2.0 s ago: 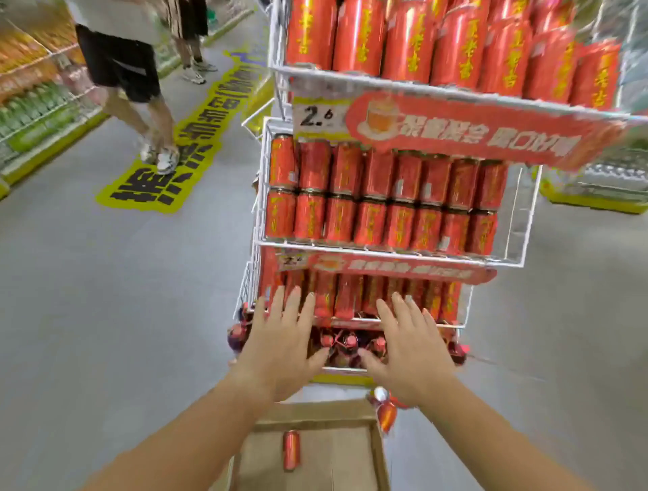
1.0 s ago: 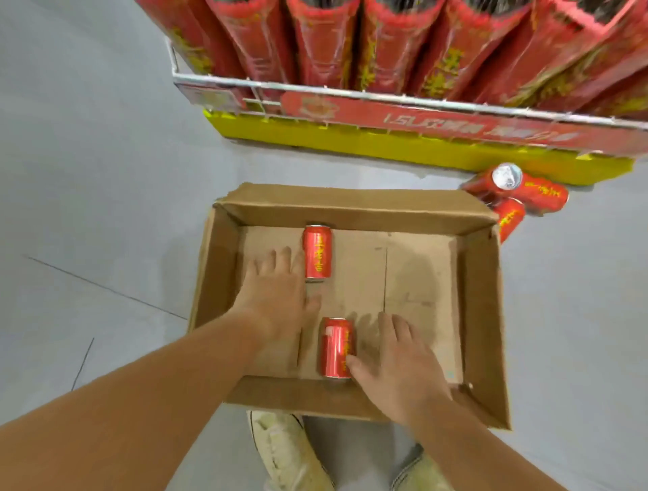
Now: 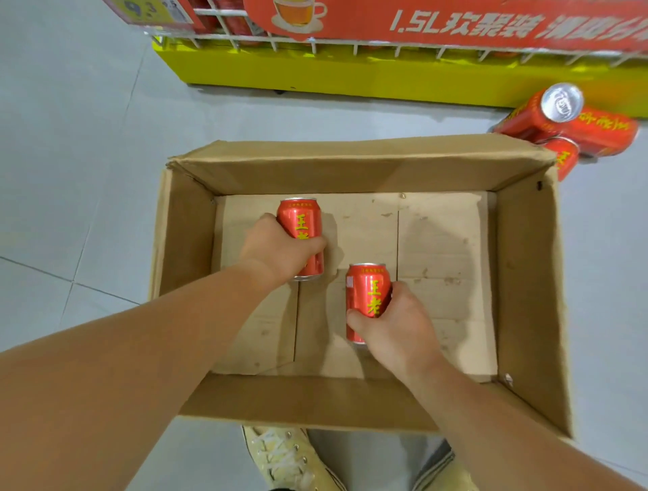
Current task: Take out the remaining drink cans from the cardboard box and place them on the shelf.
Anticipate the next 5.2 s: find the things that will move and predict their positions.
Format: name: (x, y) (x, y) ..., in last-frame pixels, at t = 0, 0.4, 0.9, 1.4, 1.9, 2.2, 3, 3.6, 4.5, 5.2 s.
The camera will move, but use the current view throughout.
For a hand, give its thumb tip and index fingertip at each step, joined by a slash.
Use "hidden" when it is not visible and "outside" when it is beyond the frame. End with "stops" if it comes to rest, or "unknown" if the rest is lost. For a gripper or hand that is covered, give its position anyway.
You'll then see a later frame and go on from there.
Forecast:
red drink can: (302, 237) (292, 210) hidden hidden hidden hidden hidden hidden hidden hidden
red drink can: (368, 302) (478, 246) hidden hidden hidden hidden hidden hidden hidden hidden
left hand: (325, 239)/(293, 224) (350, 231)/(292, 188) unknown
right hand: (348, 314)/(371, 295) (428, 274)/(488, 220) unknown

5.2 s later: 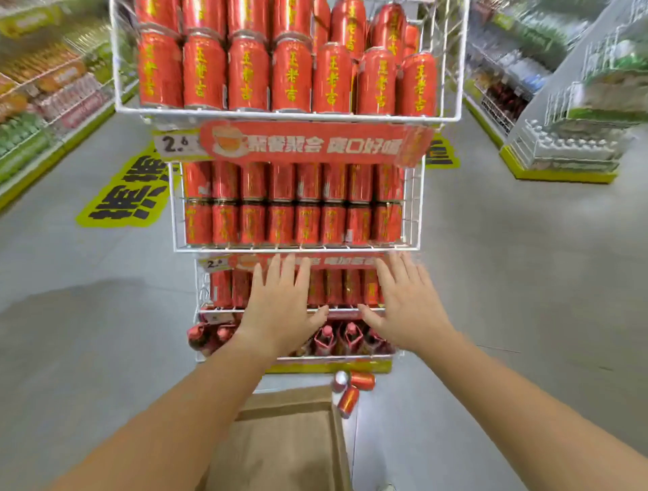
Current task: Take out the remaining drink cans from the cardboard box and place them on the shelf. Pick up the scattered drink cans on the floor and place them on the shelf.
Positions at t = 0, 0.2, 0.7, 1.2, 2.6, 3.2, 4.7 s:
red drink can: (340, 382) (340, 382) (340, 382) (340, 382) (343, 380) (338, 370) (311, 2)
red drink can: (361, 381) (361, 381) (361, 381) (361, 381) (364, 388) (371, 378) (411, 19)
left hand: (327, 304)/(303, 259) (349, 345)/(325, 310) (354, 391)/(338, 371) (345, 397)/(335, 377) (350, 378)/(346, 373) (349, 369)/(342, 368) outside
right hand: (359, 304)/(380, 263) (380, 348)/(395, 316) (392, 394)/(401, 370) (377, 404)/(385, 387) (367, 375)/(362, 376) (369, 360)/(364, 362) outside

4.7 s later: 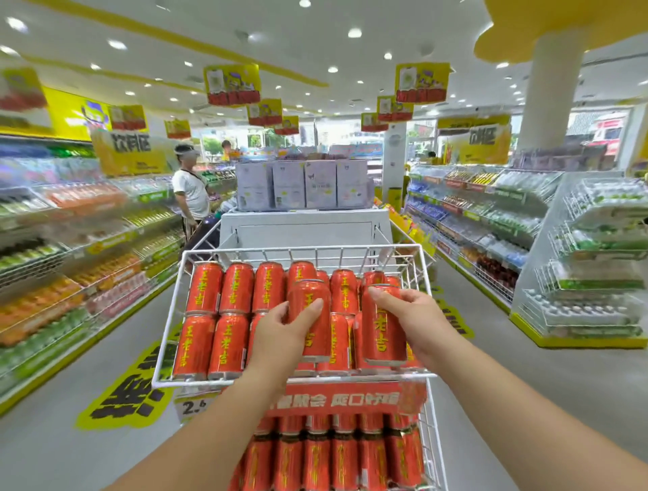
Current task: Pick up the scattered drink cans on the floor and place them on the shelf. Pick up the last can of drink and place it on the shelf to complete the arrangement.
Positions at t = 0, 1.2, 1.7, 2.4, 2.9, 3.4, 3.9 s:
red drink can: (310, 322) (337, 285) (334, 285) stops
red drink can: (384, 325) (363, 286) stops
left hand: (323, 296)/(316, 302) (347, 268)/(323, 268) (348, 274)/(316, 258) (348, 345)/(319, 294) outside/(293, 450) outside outside
right hand: (365, 293)/(370, 300) (353, 257)/(364, 269) (353, 277)/(369, 274) (363, 342)/(385, 297) outside/(396, 449) outside outside

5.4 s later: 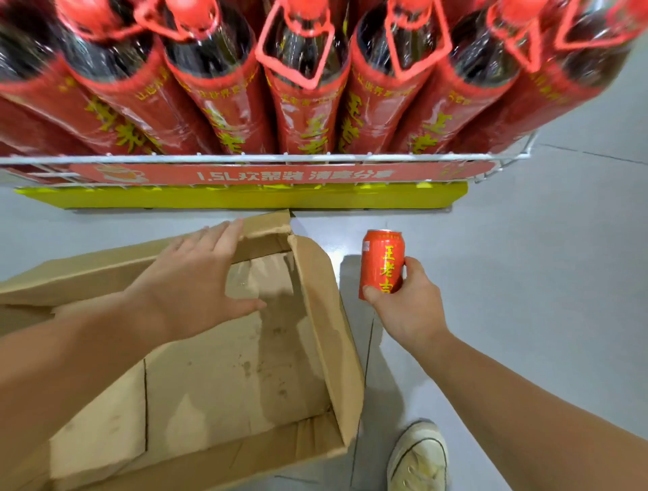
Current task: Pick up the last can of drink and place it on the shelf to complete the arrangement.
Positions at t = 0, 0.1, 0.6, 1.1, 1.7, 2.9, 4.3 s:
red drink can: (382, 265) (422, 258) hidden hidden hidden hidden hidden
left hand: (271, 300)/(241, 212) (277, 322)/(237, 212) unknown

